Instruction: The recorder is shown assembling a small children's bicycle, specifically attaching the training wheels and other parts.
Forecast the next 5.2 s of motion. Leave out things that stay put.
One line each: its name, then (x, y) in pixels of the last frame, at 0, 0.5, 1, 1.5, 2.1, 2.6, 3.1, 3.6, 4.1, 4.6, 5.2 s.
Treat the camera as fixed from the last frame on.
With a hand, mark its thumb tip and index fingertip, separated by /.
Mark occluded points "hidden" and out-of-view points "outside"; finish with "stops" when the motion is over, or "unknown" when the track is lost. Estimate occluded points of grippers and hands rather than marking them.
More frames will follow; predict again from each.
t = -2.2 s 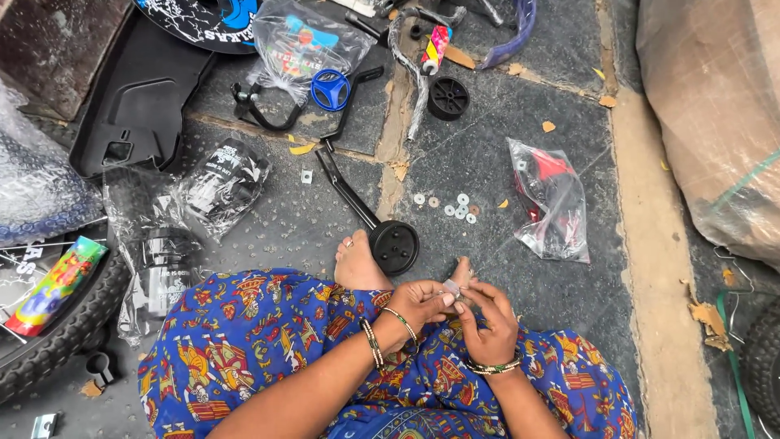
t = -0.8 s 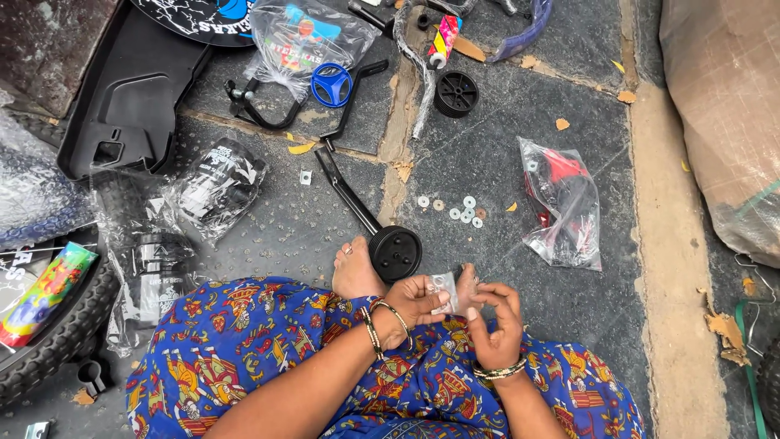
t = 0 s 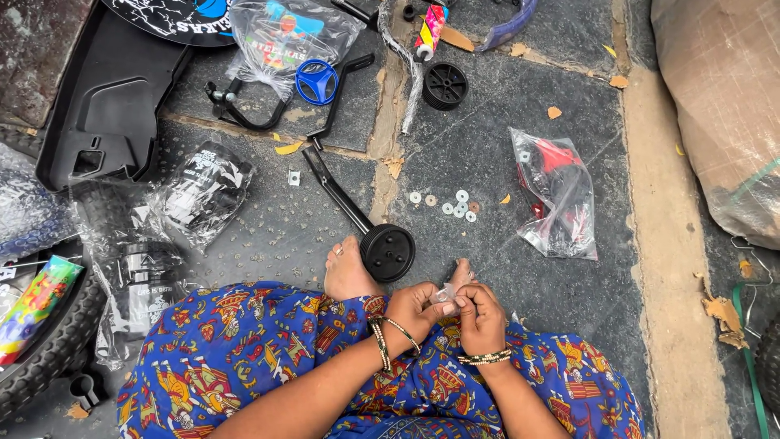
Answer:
left hand: (453, 307)/(443, 308) (446, 300)/(439, 304) (446, 300)/(454, 296) (450, 302)/(451, 301) (441, 293)/(445, 284) (441, 300)/(442, 284) (440, 297)/(440, 286) (450, 303)/(448, 303) (449, 299)/(448, 302) (451, 305)/(448, 295) (434, 290)/(434, 258)
right hand: (460, 294)/(460, 295) (471, 290)/(462, 287) (455, 301)/(462, 286) (472, 286)/(467, 285) (470, 293)/(465, 280) (460, 302)/(452, 297) (469, 299)/(471, 295) (470, 294)/(467, 288) (462, 303)/(468, 284) (468, 296)/(460, 294) (467, 295)/(462, 289)

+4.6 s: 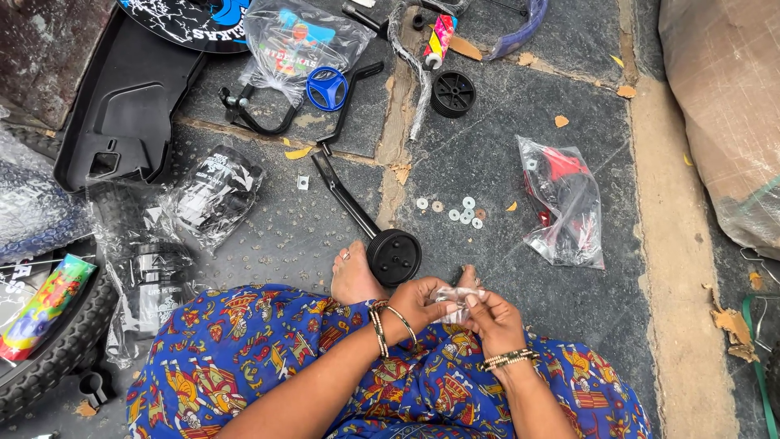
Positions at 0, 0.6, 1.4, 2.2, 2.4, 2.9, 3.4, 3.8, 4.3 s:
left hand: (454, 307)/(451, 298) (437, 292)/(438, 260) (436, 291)/(439, 289) (444, 298)/(436, 295) stops
right hand: (471, 298)/(463, 296) (470, 297)/(465, 292) (457, 301)/(450, 289) (461, 297)/(447, 292) (464, 296)/(451, 290) (464, 295)/(454, 294) (462, 299)/(451, 289) (455, 302)/(451, 293) (451, 304)/(448, 289)

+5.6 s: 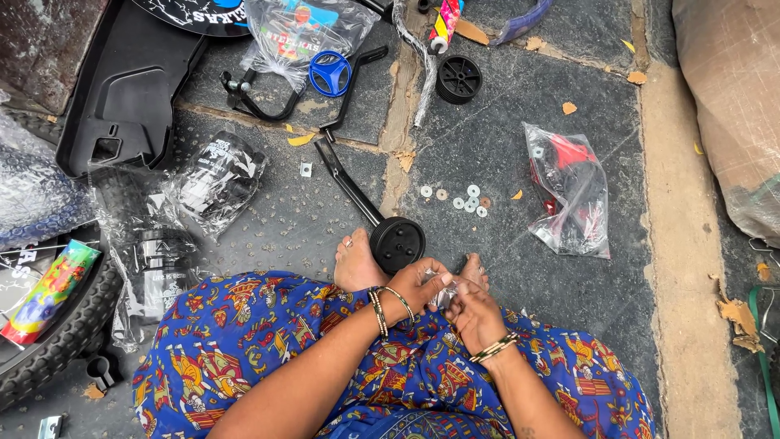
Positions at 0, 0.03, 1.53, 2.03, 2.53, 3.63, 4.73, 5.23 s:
small clear plastic hardware packet: (441, 291) (441, 291) (449, 276) (450, 275) (455, 285) (455, 289) (449, 277) (444, 272)
left hand: (449, 278)/(447, 279) (450, 277)/(446, 278) (450, 287)/(445, 287) (449, 285)/(449, 288) (453, 288)/(455, 288) (453, 289)/(458, 291) (441, 285)/(450, 279) (440, 286)/(447, 256)
right hand: (463, 287)/(452, 285) (457, 290)/(450, 288) (453, 293)/(458, 293) (456, 297)/(456, 291) (462, 290)/(467, 285) (465, 295)/(470, 286) (516, 277)/(511, 275) (517, 274)/(509, 274)

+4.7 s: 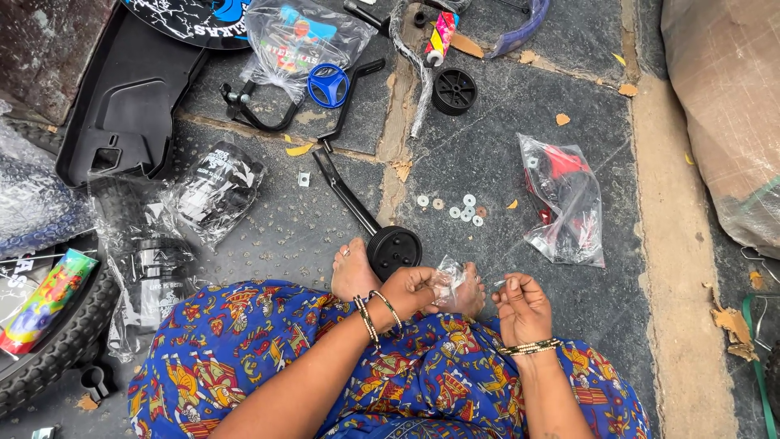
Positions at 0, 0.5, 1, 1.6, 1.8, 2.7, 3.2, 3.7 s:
black training wheel with metal bracket: (383, 240) (383, 240) (383, 240) (383, 240) (383, 240) (388, 246) (390, 240) (413, 215)
small metal screw: (498, 283) (498, 282) (499, 283) (511, 247) (500, 257) (498, 265) (504, 262) (535, 252)
left hand: (439, 290)/(449, 284) (439, 291)/(446, 261) (435, 290)/(442, 257) (94, 230)/(135, 209) (320, 207)/(309, 193) (388, 249)/(379, 242) (387, 247)/(385, 235) (399, 223)/(397, 212)
right hand: (513, 281)/(509, 279) (514, 278)/(507, 278) (514, 279)/(508, 280) (517, 242)/(515, 242) (503, 252)/(502, 256) (502, 261)/(501, 259) (520, 253)/(508, 257) (531, 260)/(528, 234)

